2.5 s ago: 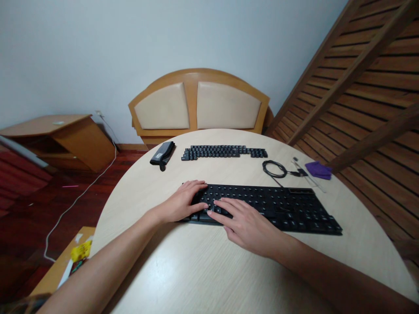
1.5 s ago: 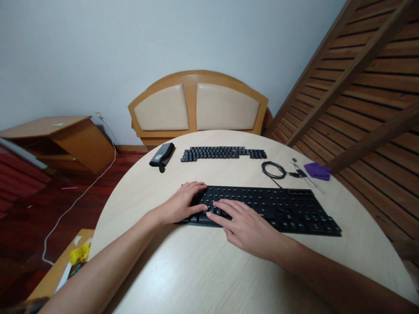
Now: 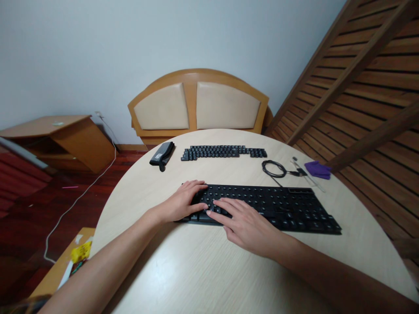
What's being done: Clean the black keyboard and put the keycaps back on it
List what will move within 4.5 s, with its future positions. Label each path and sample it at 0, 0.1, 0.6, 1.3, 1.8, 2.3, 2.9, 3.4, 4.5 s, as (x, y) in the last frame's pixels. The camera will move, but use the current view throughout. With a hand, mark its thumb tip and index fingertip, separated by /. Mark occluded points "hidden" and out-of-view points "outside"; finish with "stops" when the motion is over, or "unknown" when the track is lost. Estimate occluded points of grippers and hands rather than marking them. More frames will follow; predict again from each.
small black keycap: hidden hidden hidden (198, 157) (197, 162) (193, 173) (198, 203) stops
left hand: (207, 205)/(209, 188) (207, 205)/(209, 189) (206, 202)/(209, 187) (194, 166)/(198, 157) (193, 166)/(199, 161) (193, 175)/(195, 171) (198, 205)/(201, 202) (199, 208)/(204, 204) (200, 201)/(205, 195)

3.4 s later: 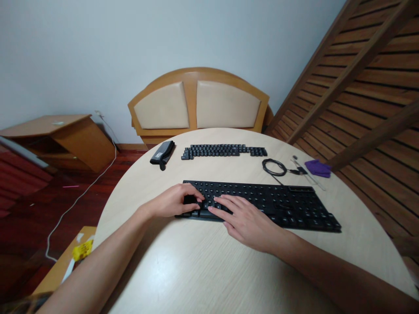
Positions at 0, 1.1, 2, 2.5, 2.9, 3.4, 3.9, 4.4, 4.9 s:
small black keycap: hidden hidden hidden hidden (192, 158) (191, 161) (189, 172) (190, 179) (191, 186)
left hand: (200, 206)/(204, 202) (200, 200)/(206, 194) (199, 204)/(200, 179) (190, 167)/(191, 161) (190, 165)/(194, 157) (189, 165)/(194, 164) (191, 174)/(194, 171) (190, 182)/(193, 180) (191, 189)/(195, 188)

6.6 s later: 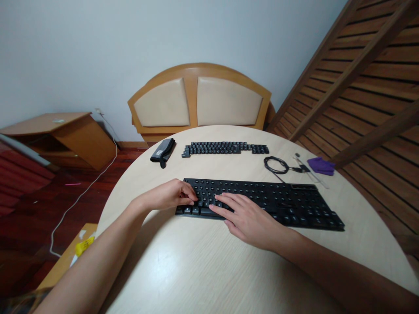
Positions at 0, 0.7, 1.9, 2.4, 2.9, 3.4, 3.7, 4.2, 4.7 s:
wide black Shift keycap: (185, 155) (185, 155) (185, 155) (185, 155) (185, 155) (186, 155) (185, 160) (185, 180) (184, 194)
left hand: (198, 204)/(196, 210) (198, 205)/(197, 209) (195, 202)/(198, 178) (193, 203)/(196, 177) (185, 166)/(184, 160) (184, 162)/(188, 154) (183, 162)/(187, 159) (185, 181)/(190, 178) (184, 197)/(190, 197)

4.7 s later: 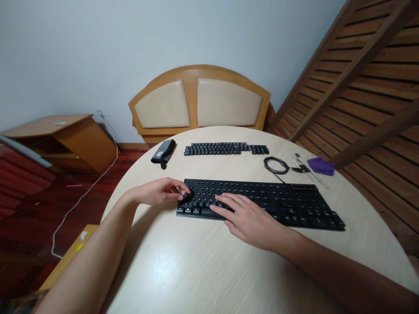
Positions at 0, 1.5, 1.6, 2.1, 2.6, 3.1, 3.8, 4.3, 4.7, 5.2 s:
black Caps Lock keycap: (187, 154) (187, 154) (187, 154) (187, 154) (187, 154) (187, 154) (187, 154) (187, 154) (187, 155) (181, 172)
left hand: (184, 197)/(190, 197) (184, 202)/(194, 203) (185, 203)/(194, 203) (188, 201)/(191, 207) (187, 202)/(188, 205) (186, 202)/(186, 204) (191, 181)/(189, 184) (185, 162)/(186, 151) (185, 159)/(186, 154) (182, 175)/(182, 175)

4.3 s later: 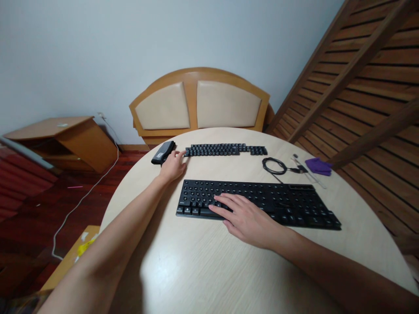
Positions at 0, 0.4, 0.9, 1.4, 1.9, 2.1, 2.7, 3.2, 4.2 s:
black Caps Lock keycap: (187, 154) (186, 157) (180, 173) (184, 193) (185, 195) (184, 197) stops
left hand: (185, 164)/(186, 152) (184, 160)/(185, 155) (181, 176)/(181, 176) (185, 195)/(185, 196) (183, 198)/(185, 197) (183, 198)/(185, 198) (186, 197)/(185, 200) (184, 198)/(183, 200) (191, 157)/(192, 154)
right hand: (226, 220)/(210, 209) (226, 220)/(211, 208) (231, 219)/(215, 204) (241, 220)/(228, 192) unknown

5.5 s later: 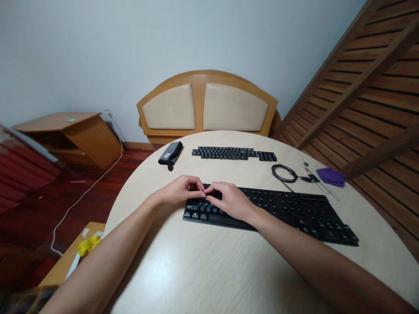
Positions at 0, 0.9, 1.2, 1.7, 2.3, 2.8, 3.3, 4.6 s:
small black keycap: (204, 193) (201, 201) stops
left hand: (206, 195)/(204, 193) (195, 203)/(200, 192) stops
right hand: (207, 198)/(205, 196) (202, 204)/(198, 201) (203, 201)/(199, 199) (202, 205)/(198, 203) stops

